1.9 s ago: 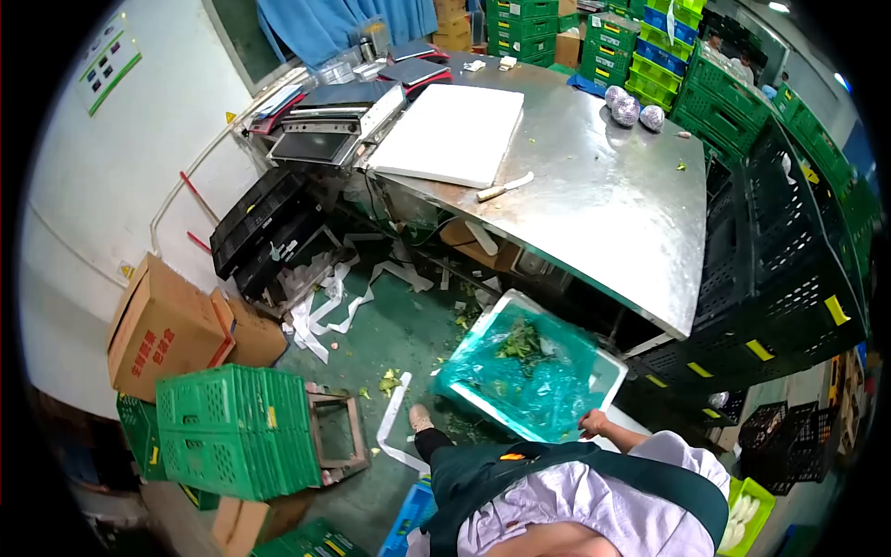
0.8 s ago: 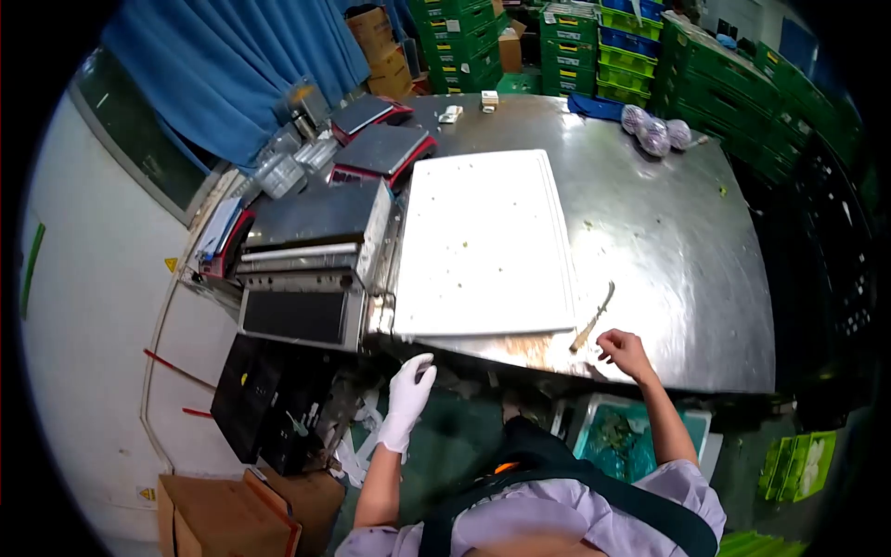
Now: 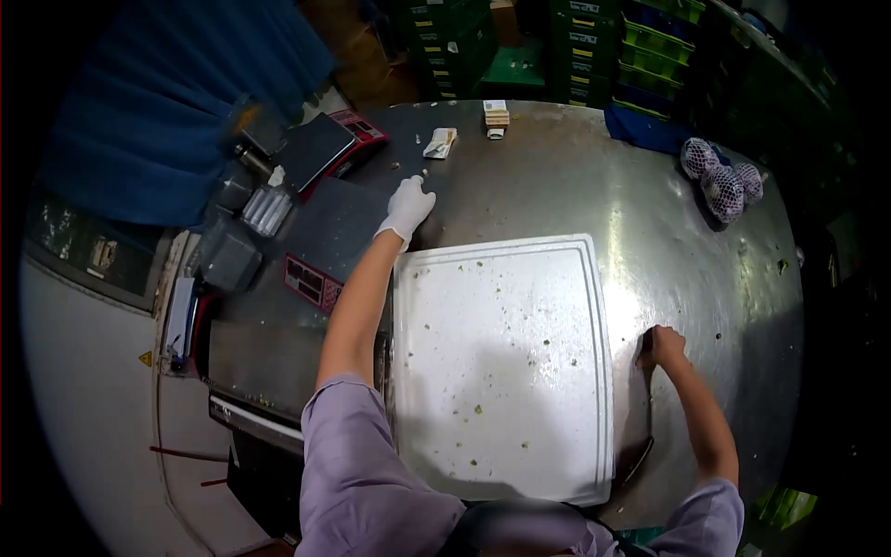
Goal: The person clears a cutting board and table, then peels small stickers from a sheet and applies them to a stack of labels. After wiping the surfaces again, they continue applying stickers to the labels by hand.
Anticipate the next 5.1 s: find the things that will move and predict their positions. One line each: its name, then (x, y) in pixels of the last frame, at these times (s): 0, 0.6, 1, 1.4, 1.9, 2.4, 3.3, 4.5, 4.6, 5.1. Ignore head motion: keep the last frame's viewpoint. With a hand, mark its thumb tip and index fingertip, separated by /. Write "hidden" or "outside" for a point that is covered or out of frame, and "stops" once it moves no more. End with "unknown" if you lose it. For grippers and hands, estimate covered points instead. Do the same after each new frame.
folded strip of orange and white labels: (440, 142) (445, 136) (524, 118) (703, 368) outside outside outside outside outside outside
left hand: (429, 196)/(419, 182) (455, 147)/(437, 141) (505, 117)/(531, 117) (690, 346)/(710, 359) outside outside outside outside outside outside
right hand: (642, 362)/(656, 341) (640, 377)/(657, 352) (637, 369)/(653, 343) (647, 476)/(648, 465) outside outside outside outside outside outside

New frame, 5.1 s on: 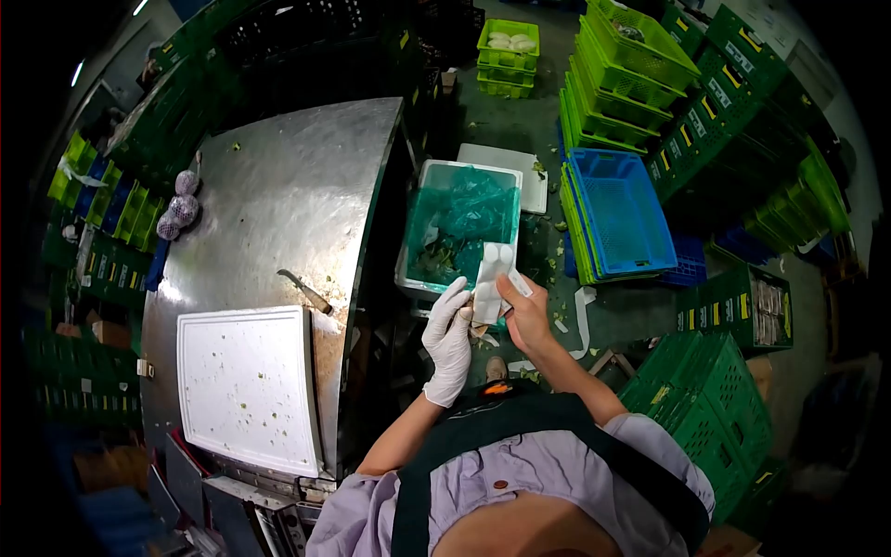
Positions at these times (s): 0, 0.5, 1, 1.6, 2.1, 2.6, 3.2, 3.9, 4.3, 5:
white foam cutting board: (248, 389) (248, 389) (248, 389) (248, 389) (249, 387) (246, 368) (487, 148) (559, 284) (542, 274) (531, 212)
folded strip of orange and white labels: (493, 295) (490, 189) (369, 352) (322, 477) (349, 501) (342, 503) (343, 446) (359, 423) (363, 406) (343, 419)
small white sheet of round stickers: (493, 272) (500, 176) (355, 335) (312, 479) hidden hidden hidden hidden hidden hidden
left hand: (468, 306)/(462, 288) (329, 404)/(325, 396) (367, 550)/(354, 535) (352, 482)/(312, 480) (368, 499)/(351, 496) (363, 501)/(347, 498) (370, 457)/(349, 445) (386, 439)/(369, 425) (388, 418)/(368, 400) (364, 434)/(344, 408)
right hand: (501, 278)/(494, 275) (503, 174)/(492, 173) (356, 336)/(354, 330) (307, 481)/(315, 470) (306, 442)/(291, 430) (267, 381)/(261, 375) (551, 246)/(573, 220) (597, 322)/(613, 305) (580, 343)/(598, 324) (557, 290)/(578, 272)

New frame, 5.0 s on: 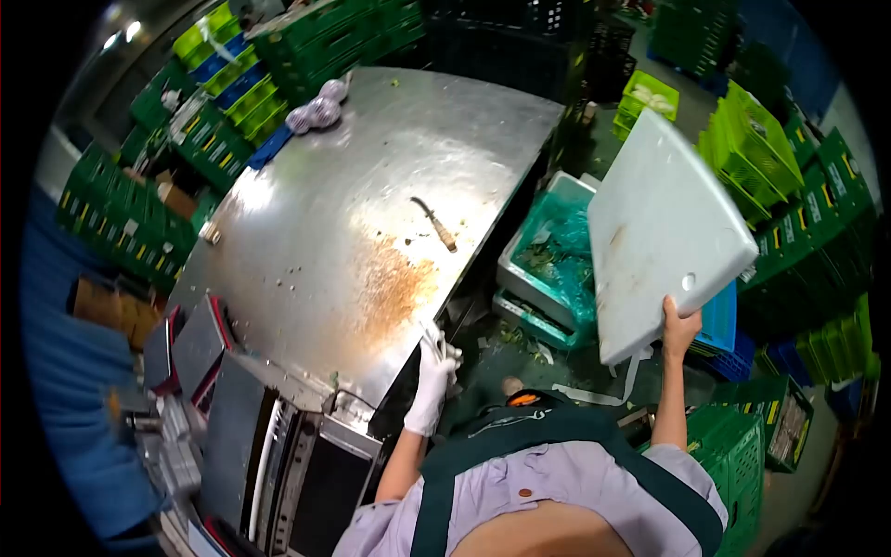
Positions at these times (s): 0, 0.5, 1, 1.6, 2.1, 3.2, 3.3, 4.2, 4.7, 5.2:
white foam cutting board: (661, 234) (575, 176) (574, 176) (423, 175) (336, 242) (328, 279) (334, 259) (451, 152) (607, 175) (543, 99)
curved knife with wooden handle: (434, 224) (434, 224) (446, 234) (272, 328) (255, 439) (250, 414) (247, 425) (274, 391) (284, 373) (278, 375)
folded strip of orange and white labels: (437, 343) (424, 222) (426, 246) (257, 345) (262, 469) (257, 444) (250, 456) (268, 410) (285, 403) (280, 403)
left hand: (453, 364)/(441, 333) (449, 232)/(428, 227) (448, 235)/(424, 224) (297, 342)/(273, 331) (296, 464)/(259, 451) (284, 438)/(251, 428) (282, 449)/(249, 440) (300, 410)/(259, 397) (315, 400)/(286, 382) (316, 407)/(288, 387)
right hand: (667, 298)/(684, 293) (614, 284)/(631, 267) (620, 275)/(632, 260) (490, 257)/(495, 234) (384, 269)/(395, 264) (385, 297)/(394, 282) (392, 269)/(402, 261) (487, 207)/(494, 201) (628, 235)/(625, 240) (571, 239)/(581, 232)

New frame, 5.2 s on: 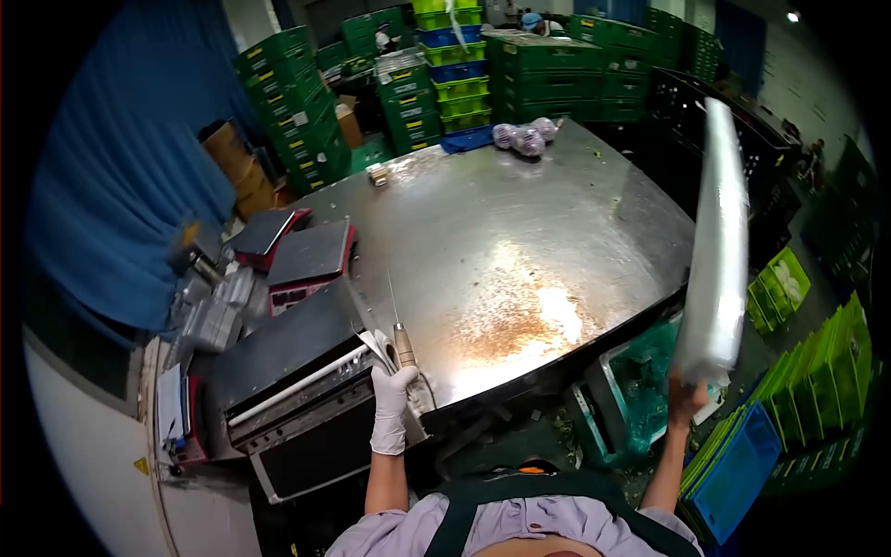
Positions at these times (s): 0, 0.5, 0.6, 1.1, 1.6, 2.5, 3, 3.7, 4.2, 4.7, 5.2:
white foam cutting board: (716, 244) (454, 257) (448, 274) stops
curved knife with wooden handle: (398, 327) (344, 372) (348, 370) (484, 341) (558, 336) (407, 328) (411, 325) (420, 332) stops
folded strip of orange and white labels: (380, 350) (329, 394) (332, 392) (465, 347) (543, 349) (370, 446) (352, 437) (399, 419) (407, 419) (434, 439) (534, 501)
small white sheet of round stickers: hidden hidden hidden hidden hidden (360, 443) (347, 429) (383, 410) (343, 428) (349, 429) (351, 428)
left hand: (411, 373)/(395, 342) (362, 412)/(349, 388) (366, 410)/(352, 387) (489, 368)/(480, 348) (568, 368)/(556, 356) (397, 448)/(380, 438) (374, 442)/(361, 429) (396, 427)/(374, 413) (336, 439)/(316, 432) (359, 448)/(338, 436) (497, 492)/(501, 492)
right hand: (681, 368)/(692, 367) (483, 332)/(481, 323) (467, 366)/(464, 349) (569, 518)/(584, 513) (576, 347)/(563, 356) (412, 346)/(426, 344) (416, 342)/(429, 336) (397, 409)/(402, 420) (412, 402)/(415, 411) (439, 421)/(442, 431) (532, 483)/(535, 496)

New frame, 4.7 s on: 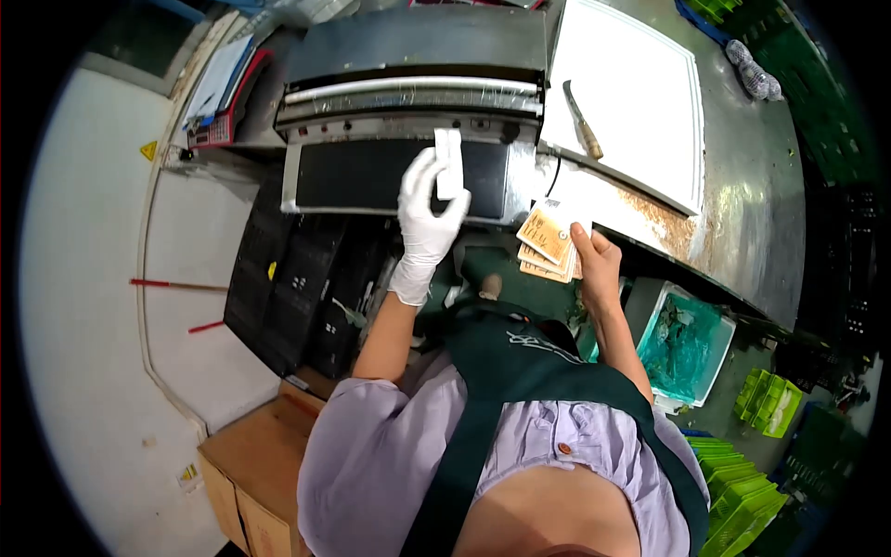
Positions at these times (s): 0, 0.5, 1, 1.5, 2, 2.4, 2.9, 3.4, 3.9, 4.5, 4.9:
folded strip of orange and white labels: (551, 240) (569, 372) (526, 339) (435, 259) (548, 350) (574, 411) (548, 361) (493, 336) (265, 249) (184, 293) (224, 258)
left hand: (464, 194)/(448, 164) (550, 337)/(549, 339) (461, 266)/(477, 274) (277, 224)/(294, 219) (374, 240)/(364, 248) (430, 265)/(419, 271) (208, 184)/(223, 177) (237, 204)/(249, 209) (119, 213)/(140, 182) unknown
right hand: (575, 226)/(564, 238) (582, 353)/(571, 366) (539, 357)/(535, 343) (516, 324)/(520, 315) (676, 400)/(674, 395) (740, 480)/(754, 458) (743, 393)/(748, 384) (722, 339)/(727, 327) (472, 305)/(478, 292) (321, 285)/(308, 248) (352, 274)/(358, 259)

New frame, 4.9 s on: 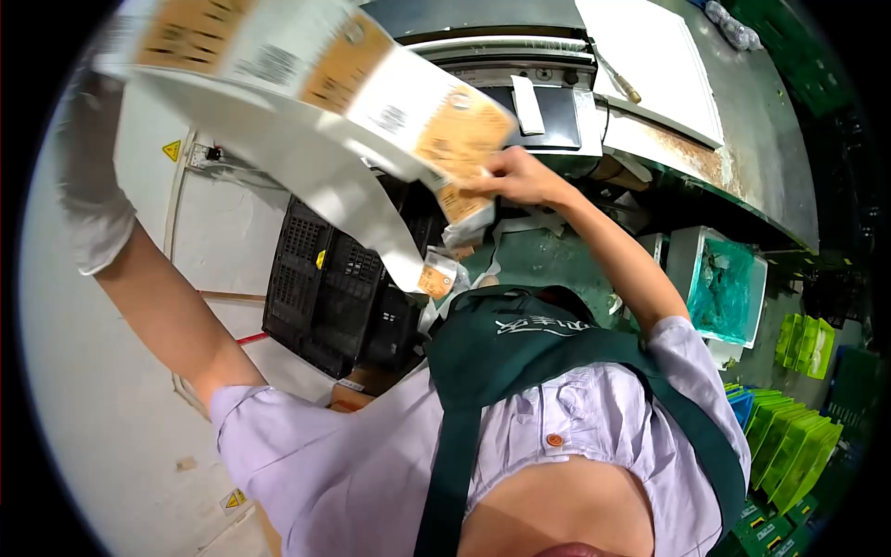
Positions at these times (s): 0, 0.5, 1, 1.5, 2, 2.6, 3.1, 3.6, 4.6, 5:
folded strip of orange and white labels: (376, 111) (458, 159) (587, 253) (466, 216) (420, 204) (501, 194) (438, 211) (448, 206) (577, 220) (608, 220)
small white sheet of round stickers: (526, 106) (526, 106) (526, 106) (526, 106) (526, 106) (526, 106) (526, 106) (526, 97) (614, 190) (642, 199)
right hand: (467, 190)/(465, 182) (661, 188)/(661, 207) (747, 250)/(744, 222) (499, 236)/(503, 220) (455, 237)/(444, 222) (500, 166)/(494, 162) (491, 202)/(500, 180) (535, 117)/(545, 119) (637, 200)/(625, 211) (663, 213)/(654, 225)

